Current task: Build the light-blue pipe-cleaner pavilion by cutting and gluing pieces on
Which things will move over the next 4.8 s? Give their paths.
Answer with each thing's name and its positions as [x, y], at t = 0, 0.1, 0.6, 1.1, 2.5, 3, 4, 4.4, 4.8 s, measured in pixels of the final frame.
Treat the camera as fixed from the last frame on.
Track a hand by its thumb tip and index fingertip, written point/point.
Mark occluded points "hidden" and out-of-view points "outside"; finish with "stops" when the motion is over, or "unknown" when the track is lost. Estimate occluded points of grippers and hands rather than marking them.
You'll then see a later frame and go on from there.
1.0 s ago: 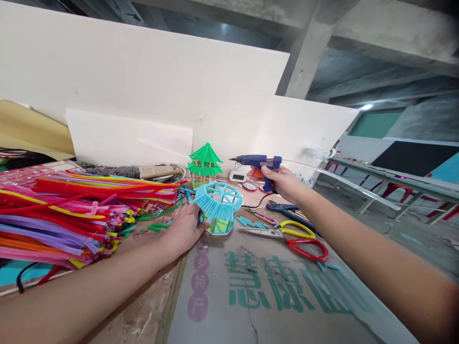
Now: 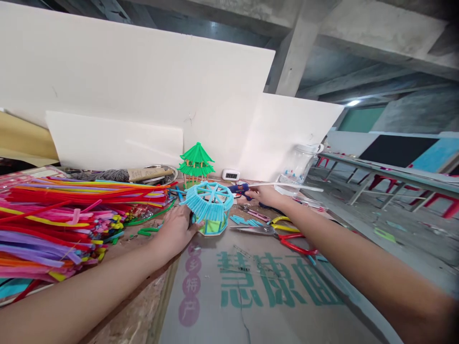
right hand: [246, 192]/[245, 193] [246, 188]/[245, 190] [241, 194]/[242, 190] [243, 193]/[245, 193] [257, 223]/[251, 226] [251, 214]/[242, 211] [249, 215]/[242, 216] [252, 213]/[241, 206] [250, 217]/[238, 219]

